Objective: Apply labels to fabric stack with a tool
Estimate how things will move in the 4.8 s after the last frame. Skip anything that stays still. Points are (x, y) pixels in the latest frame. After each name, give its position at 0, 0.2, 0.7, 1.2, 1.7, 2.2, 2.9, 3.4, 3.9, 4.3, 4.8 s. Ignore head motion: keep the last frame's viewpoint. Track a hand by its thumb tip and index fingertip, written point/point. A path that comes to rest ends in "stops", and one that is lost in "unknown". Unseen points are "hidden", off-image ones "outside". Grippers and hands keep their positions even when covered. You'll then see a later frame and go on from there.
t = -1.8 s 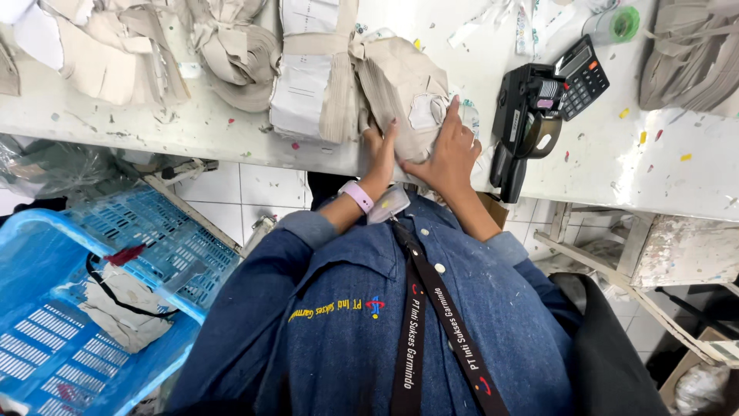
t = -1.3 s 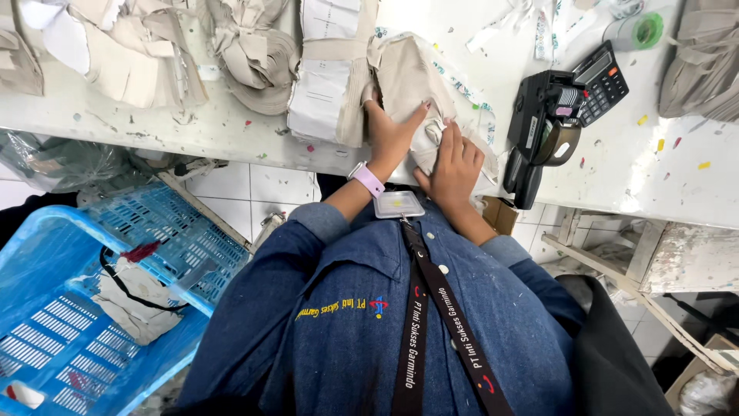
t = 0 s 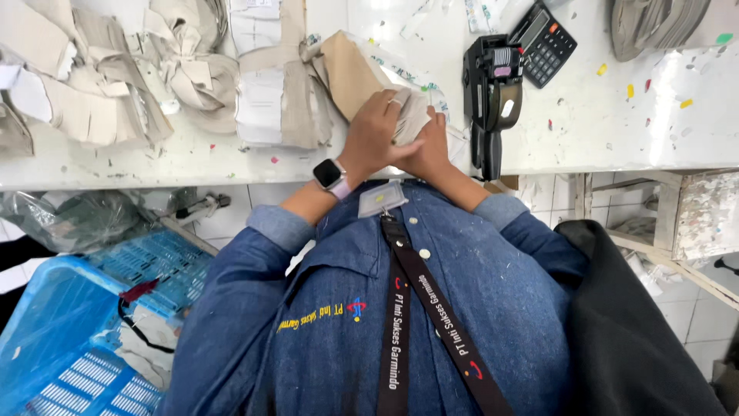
beige fabric stack: (375, 90) (379, 97) (341, 146) (297, 164) (307, 170) (307, 170) (325, 139) (319, 128) (326, 126) (322, 126) (320, 131)
black label gun: (493, 90) (493, 90) (493, 90) (432, 190) (379, 260) (406, 255) (396, 189) (382, 173) (405, 178) stops
left hand: (421, 143)/(401, 108) (397, 140)/(403, 93) (379, 174)/(369, 174) (374, 213)/(376, 146) (392, 263)/(386, 225) (373, 302)/(403, 219) (335, 147)/(320, 149) (323, 132)/(328, 138) (327, 131)/(327, 140) (331, 128)/(328, 139) (329, 127)/(333, 136)
right hand: (385, 152)/(399, 115) (393, 161)/(425, 116) (437, 168)/(478, 153) (456, 233)/(444, 210) (467, 255)/(463, 229) (452, 235)/(451, 211) (414, 213)/(423, 212) (414, 204)/(423, 191) (430, 195)/(438, 190) (437, 196)/(445, 196) (425, 198)/(431, 188)

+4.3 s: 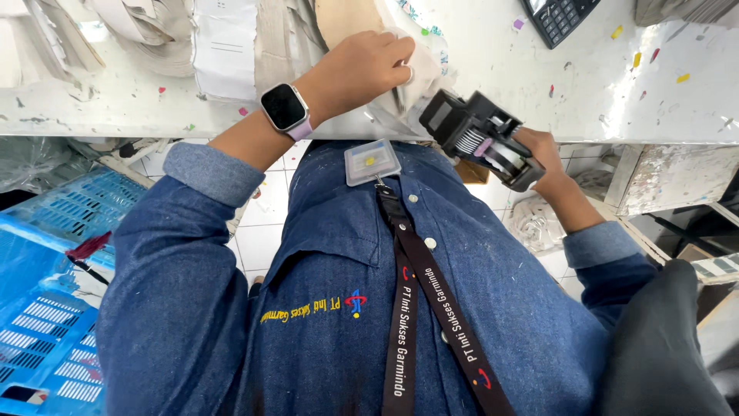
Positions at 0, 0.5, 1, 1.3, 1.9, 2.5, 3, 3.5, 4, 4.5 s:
black label gun: (479, 135) (477, 132) (477, 129) (472, 122) (476, 123) (491, 126) (474, 117) (488, 131) (474, 119) (494, 135)
left hand: (387, 61)/(385, 77) (385, 59)/(392, 74) (381, 62)/(386, 76) (385, 62)/(389, 74) (386, 56)/(399, 64) (381, 53)/(397, 63) (380, 56)/(389, 69) (381, 48)/(396, 69) (385, 56)/(408, 67) (394, 55)/(401, 79)
right hand: (491, 158)/(501, 159) (479, 160)/(487, 149) (492, 158)/(500, 145) (489, 150)/(493, 141) (484, 153)/(489, 137) (492, 153)/(498, 142) (488, 148)/(499, 137) (492, 158)/(501, 147) (494, 156)/(495, 136) (500, 164)/(507, 149)

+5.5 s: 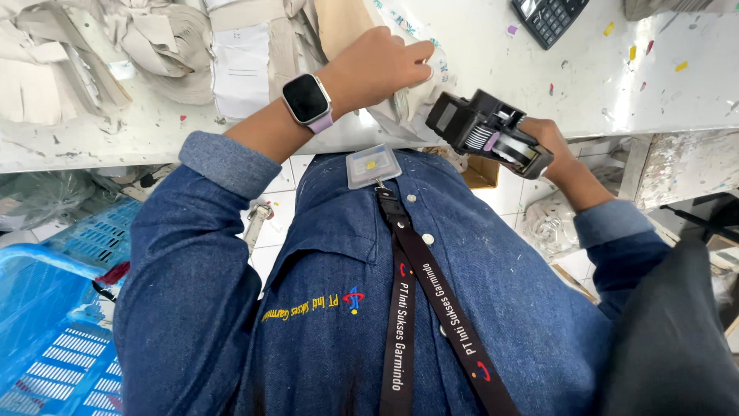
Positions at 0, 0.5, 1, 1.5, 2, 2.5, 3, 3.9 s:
black label gun: (486, 131) (465, 119) (485, 127) (463, 117) (471, 129) (462, 120) (466, 122) (469, 120)
left hand: (385, 64)/(397, 81) (379, 68)/(409, 72) (382, 64)/(391, 81) (384, 65)/(405, 71) (378, 67)/(384, 83) (373, 63)/(397, 70) (331, 29)/(342, 36) (384, 62)/(386, 75)
right hand: (497, 157)/(504, 145) (484, 152)/(487, 135) (497, 156)/(502, 141) (484, 149)/(488, 136) (487, 153)/(497, 146) (477, 149)/(485, 139) (486, 145)/(497, 135) (490, 144)/(497, 134)

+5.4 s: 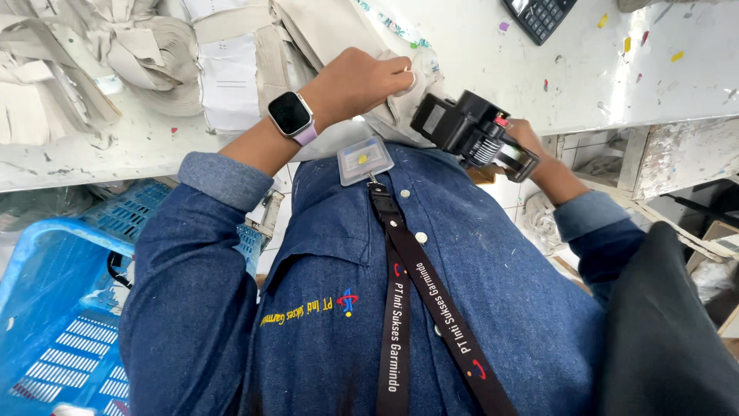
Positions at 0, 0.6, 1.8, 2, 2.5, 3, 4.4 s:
beige fabric stack: (367, 64) (366, 64) (369, 57) (371, 57) (398, 76) (417, 101) (390, 57)
black label gun: (471, 132) (477, 133) (481, 110) (483, 109) (476, 49) (511, 99) (516, 87)
left hand: (376, 72)/(387, 84) (375, 74)/(387, 87) (382, 70)/(399, 87) (392, 57)/(393, 82) (393, 67)/(403, 88) (397, 97)/(411, 97) (366, 29)/(364, 42)
right hand: (483, 155)/(484, 145) (485, 158)/(492, 146) (496, 150)/(506, 140) (498, 145)/(510, 139) (478, 87)/(513, 75) (435, 118)/(438, 113) (496, 137)/(501, 137)

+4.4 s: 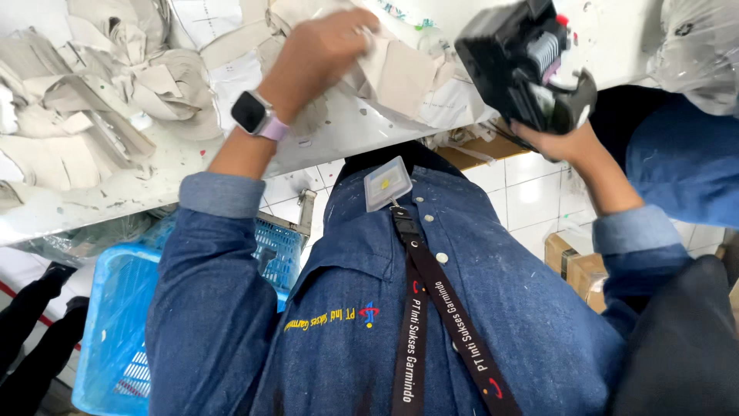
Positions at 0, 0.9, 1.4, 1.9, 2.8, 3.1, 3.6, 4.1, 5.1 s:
beige fabric stack: (375, 64) (384, 38) (368, 45) (364, 49) (372, 52) (369, 54) (373, 60) (367, 63) (363, 67)
black label gun: (523, 64) (498, 118) (468, 108) (491, 117) (481, 112) (478, 113) (496, 119) (485, 117) (484, 123)
left hand: (346, 39)/(344, 54) (394, 57)/(396, 77) (379, 66)/(393, 76) (383, 67)/(389, 81) (387, 72)/(392, 86) (383, 73)/(398, 83) (387, 74)/(397, 89) (383, 75)/(400, 84) (380, 72)/(394, 85)
right hand: (508, 122)/(513, 121) (515, 142)/(523, 131) (495, 135)/(504, 126) (503, 143)/(520, 127) (503, 143)/(514, 129) (495, 148)/(510, 131) (501, 151)/(519, 137) (496, 150)/(502, 136) (497, 154)/(498, 139)

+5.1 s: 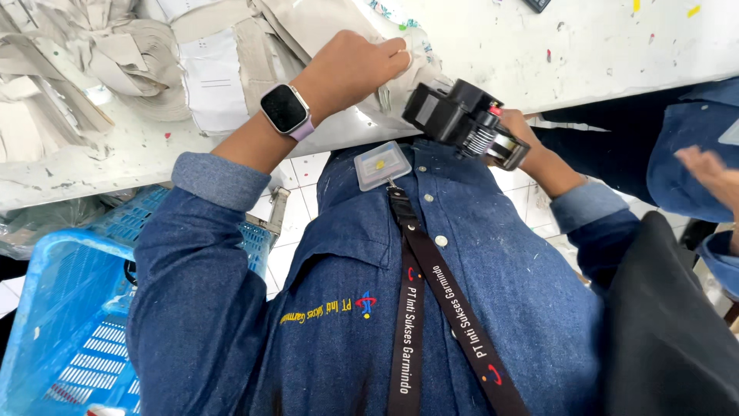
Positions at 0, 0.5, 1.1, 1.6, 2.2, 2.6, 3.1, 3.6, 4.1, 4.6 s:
beige fabric stack: (349, 49) (347, 54) (342, 53) (349, 47) (354, 47) (352, 50) (360, 51) (369, 57) (354, 64) (350, 62)
black label gun: (465, 121) (458, 120) (447, 118) (465, 128) (457, 116) (461, 122) (460, 122) (493, 52) (458, 36) (458, 36)
left hand: (366, 57)/(379, 71) (367, 69)/(373, 85) (361, 66)/(379, 78) (362, 64)/(373, 84) (368, 68)/(381, 79) (362, 66)/(374, 85) (362, 50)/(366, 64) (327, 37)/(310, 33) (316, 64)/(317, 75) (346, 84)/(340, 100)
right hand: (476, 153)/(478, 137) (479, 158)/(488, 140) (470, 153)/(482, 144) (480, 163)/(494, 151) (479, 163)/(484, 138) (493, 170)/(488, 141) (471, 150)/(481, 144) (490, 105)/(499, 95) (423, 84)/(437, 54) (422, 149)/(422, 146)

